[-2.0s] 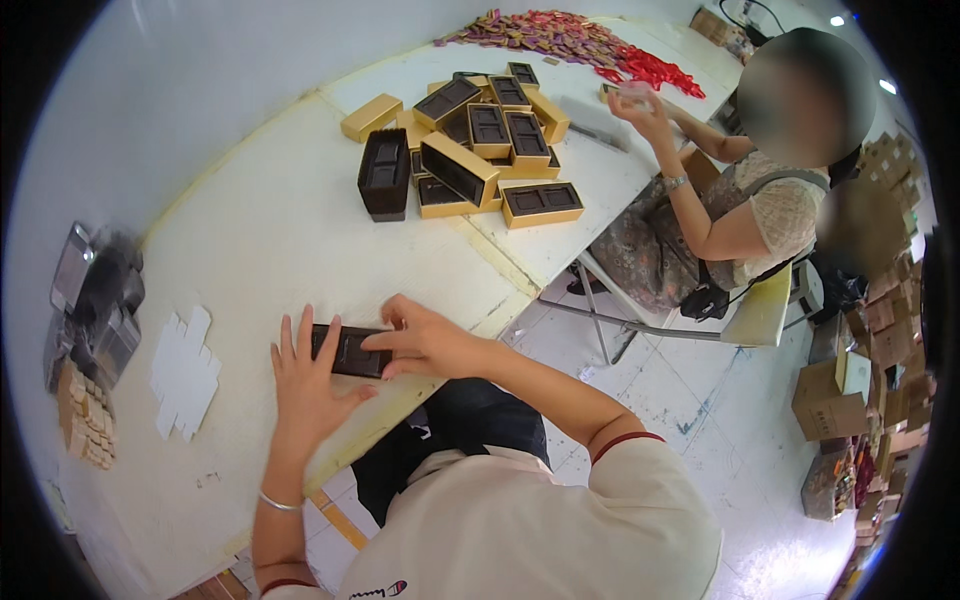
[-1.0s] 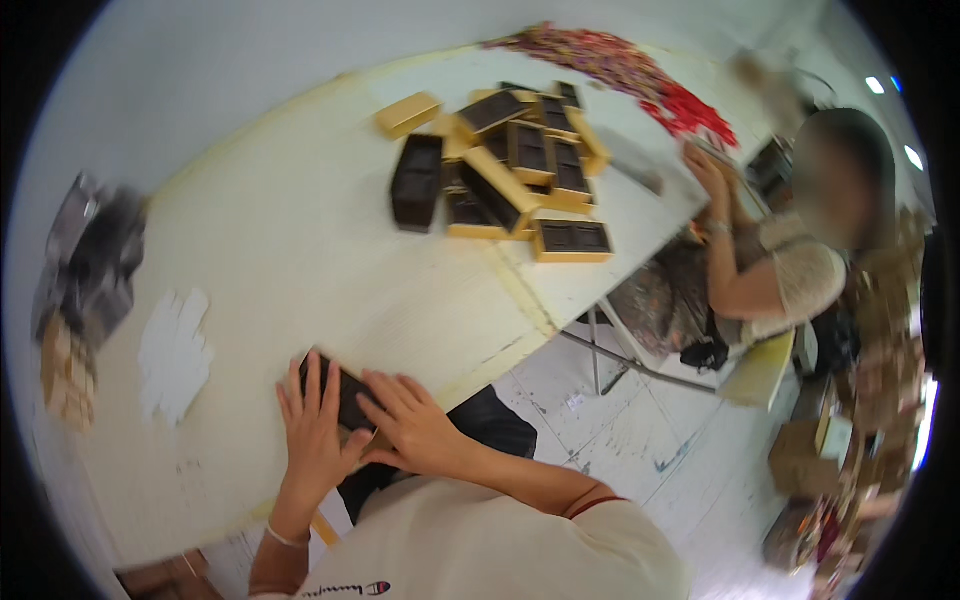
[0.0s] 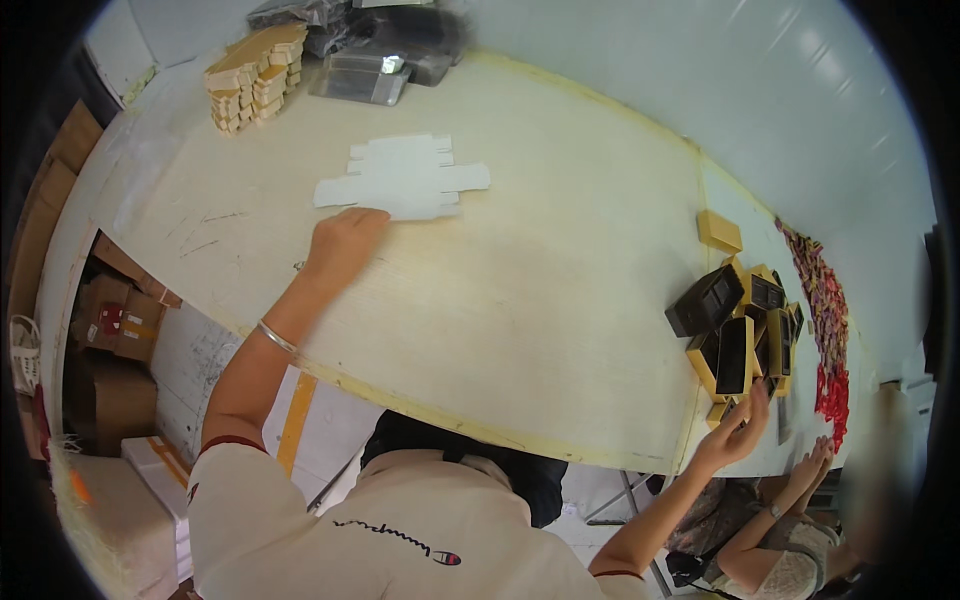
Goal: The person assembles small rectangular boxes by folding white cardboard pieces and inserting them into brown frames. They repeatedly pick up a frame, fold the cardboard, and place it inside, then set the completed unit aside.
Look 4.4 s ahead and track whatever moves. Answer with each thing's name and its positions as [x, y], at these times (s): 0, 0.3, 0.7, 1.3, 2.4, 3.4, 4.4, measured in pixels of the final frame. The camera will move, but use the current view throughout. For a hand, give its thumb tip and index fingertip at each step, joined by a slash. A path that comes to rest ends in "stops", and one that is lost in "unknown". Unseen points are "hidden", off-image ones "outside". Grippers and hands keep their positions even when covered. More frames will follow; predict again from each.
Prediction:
white and gold cardboard box blank: [402, 177] [432, 222] [455, 260] [564, 393] [566, 416] [554, 416] [570, 409]
stack of flat white cardboard blanks: [402, 177] [432, 218] [467, 231] [471, 248] stops
left hand: [376, 228]/[382, 217] [401, 267]/[405, 267] [432, 276]/[432, 272] [517, 426]/[530, 419] [543, 415]/[542, 385] [550, 391]/[554, 390] [510, 441]/[542, 423]
right hand: [744, 402]/[756, 385] [627, 419]/[638, 402] [515, 385]/[539, 349] [581, 463]/[586, 445] [539, 430]/[543, 398] [541, 457]/[550, 434] [549, 455]/[566, 434]

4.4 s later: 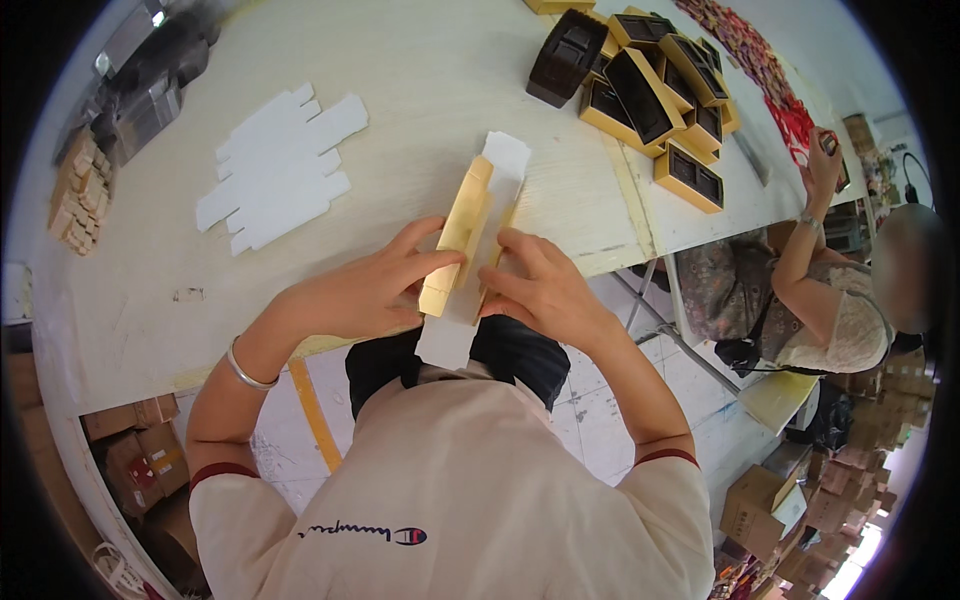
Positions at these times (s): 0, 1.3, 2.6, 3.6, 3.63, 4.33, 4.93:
white and gold cardboard box blank: [473, 247] [468, 232] [471, 229] [454, 209] [453, 209] [453, 225] [457, 228]
left hand: [428, 319]/[450, 281] [475, 288]/[464, 283] [410, 275]/[416, 269] [455, 270]/[458, 259] [454, 271]/[457, 261] [453, 287]/[452, 249] [436, 288]/[436, 279]
right hand: [486, 310]/[485, 278] [510, 320]/[487, 291] [532, 235]/[526, 210] [483, 272]/[474, 247] [485, 277]/[474, 247] [470, 287]/[467, 262] [474, 276]/[464, 245]

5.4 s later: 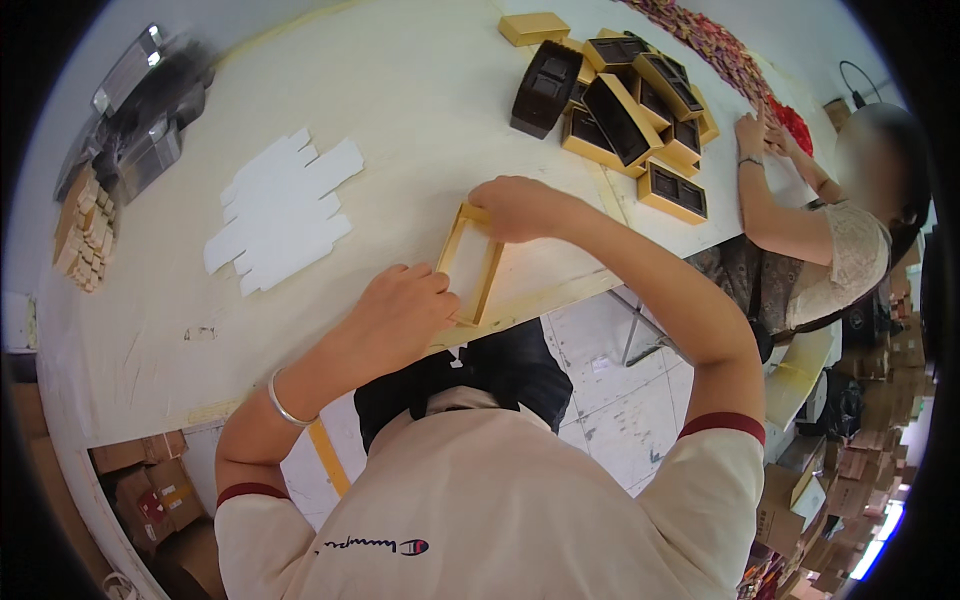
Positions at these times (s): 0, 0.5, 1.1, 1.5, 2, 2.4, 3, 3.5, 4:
white and gold cardboard box blank: [470, 265] [447, 265] [445, 262] [456, 274] [451, 278] [447, 283] [435, 279] [418, 284] [408, 280]
dark brown plastic tray: hidden [545, 82] [591, 44] [461, 254] [449, 256] [443, 260] [435, 272] [417, 280] [408, 275]
left hand: [451, 329]/[439, 319] [428, 327]/[427, 288] [420, 311]/[411, 227] [445, 305]/[428, 222] [428, 301]/[428, 234] [413, 300]/[435, 236] [438, 314]/[451, 237] [442, 331]/[445, 251] [424, 318]/[438, 251]
right hand: [491, 226]/[483, 218] [548, 105]/[563, 87] [577, 77]/[596, 78] [538, 253]/[526, 214] [493, 273]/[472, 229] [488, 279]/[463, 239] [475, 297]/[458, 266] [470, 305]/[443, 281] [449, 321]/[439, 283]

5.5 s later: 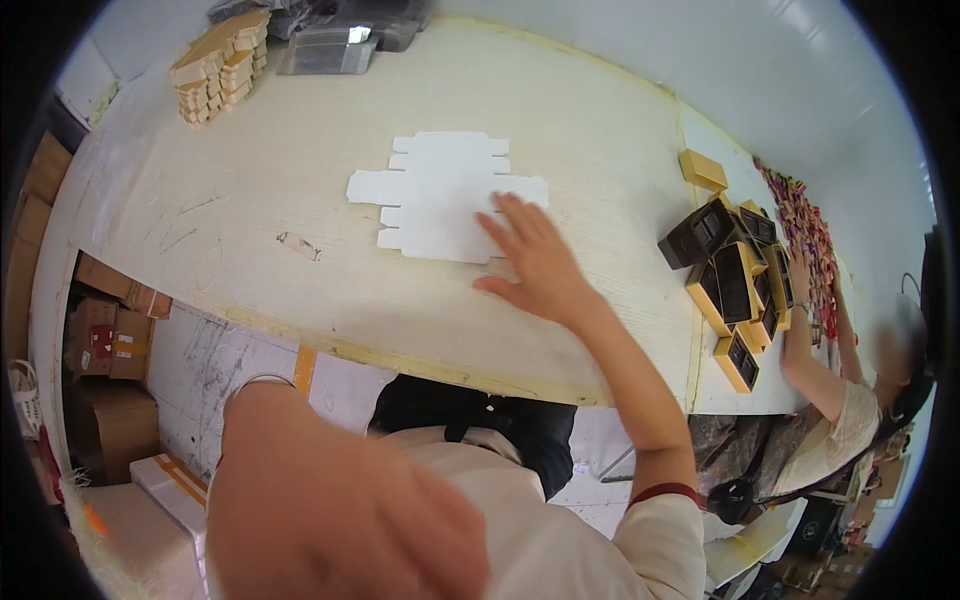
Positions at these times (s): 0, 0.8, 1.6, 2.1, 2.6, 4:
white and gold cardboard box blank: [447, 195] [524, 265] [560, 334] [551, 332] [551, 332] [550, 351]
stack of flat white cardboard blanks: [447, 195] [565, 217] stops
left hand: outside [475, 293]/[475, 286] [512, 390]/[521, 388] [511, 383]/[522, 370] [517, 356]/[525, 354] [522, 384]/[533, 365]
right hand: [482, 275]/[484, 218] [546, 332]/[550, 308] [578, 411]/[586, 402] [557, 398]/[565, 376] [558, 372]/[561, 361] [529, 397]/[536, 379]

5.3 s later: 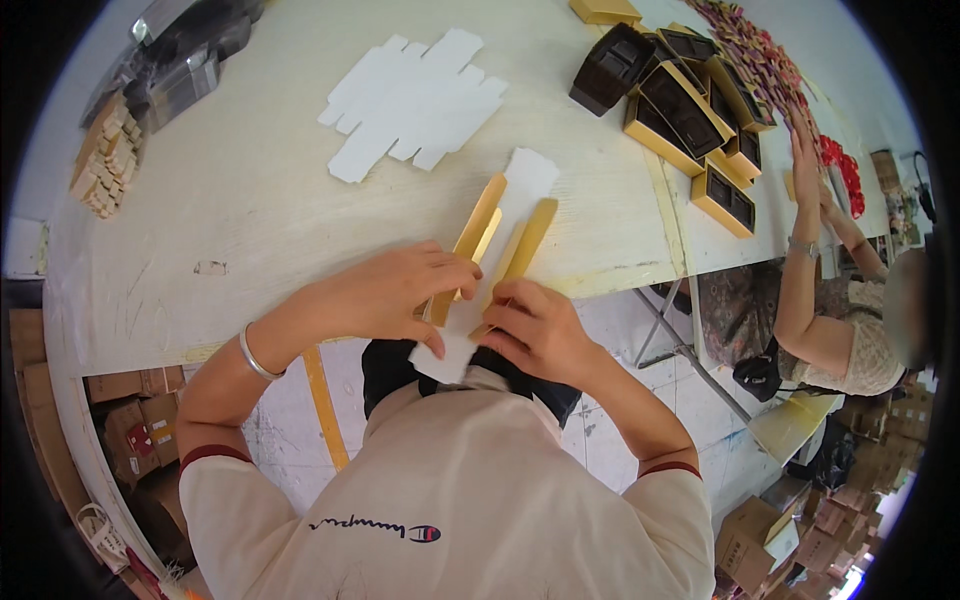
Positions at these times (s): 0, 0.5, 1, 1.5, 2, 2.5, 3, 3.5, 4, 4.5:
white and gold cardboard box blank: [489, 262] [498, 244] [496, 233] [501, 222] [513, 214] [523, 222] [480, 252] [470, 245] [469, 231] [479, 237]
left hand: [434, 347]/[463, 300] [481, 306]/[488, 299] [492, 307]/[506, 271] [489, 277]/[498, 241] [483, 287]/[486, 270] [478, 289]/[474, 279] [443, 291]/[454, 284] [438, 305]/[441, 285] [472, 288]/[474, 275] [480, 295]/[481, 267]
right hand: [486, 334]/[492, 324] [501, 317]/[513, 305] [512, 305]/[522, 273] [514, 290]/[509, 262] [509, 290]/[511, 270] [524, 292]/[523, 274] [545, 301]/[529, 264] [503, 311]/[502, 281] [496, 301]/[488, 274] [506, 310]/[491, 285]

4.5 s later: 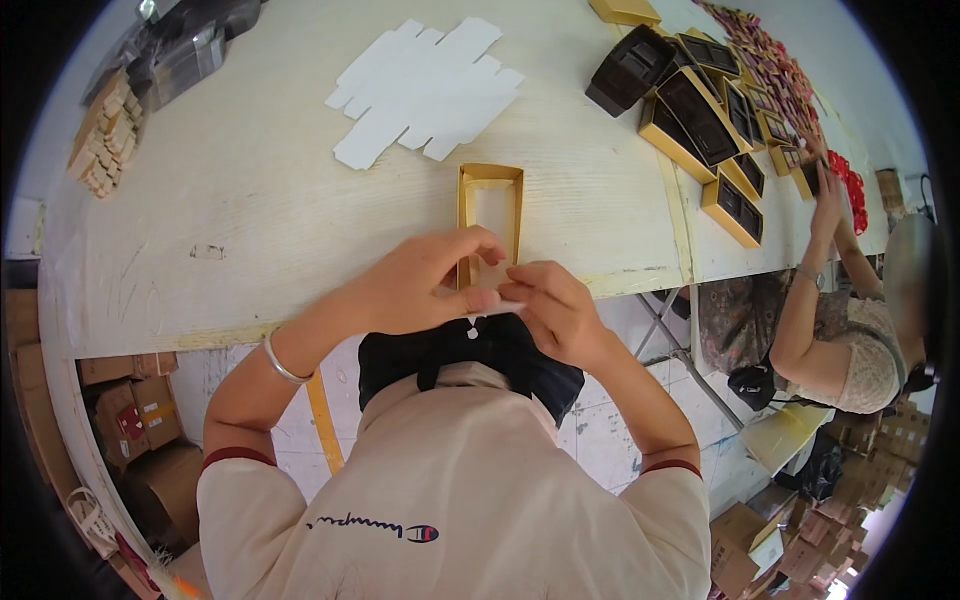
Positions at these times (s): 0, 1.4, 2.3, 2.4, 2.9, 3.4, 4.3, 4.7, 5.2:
white and gold cardboard box blank: [489, 232] [501, 233] [487, 200] [488, 199] [478, 214] [476, 213] [508, 204] [724, 55] [707, 37]
dark brown plastic tray: hidden [638, 60] [637, 49] [654, 41] [535, 212] [483, 207] [508, 198] [727, 53] [710, 34]
left hand: [487, 292]/[489, 263] [445, 261]/[474, 194] [458, 249]/[457, 168] [462, 249]/[459, 167] [459, 253]/[471, 169] [467, 264]/[496, 167] [448, 249]/[439, 144] [310, 175]/[295, 142] [290, 184]/[278, 149]
right hand: [511, 308]/[499, 282] [517, 286]/[532, 270] [634, 70]/[653, 69] [654, 50]/[673, 59] [603, 211]/[608, 233] [528, 258]/[516, 218] [539, 264]/[545, 211] [746, 68]/[758, 50] [451, 161]/[455, 113]

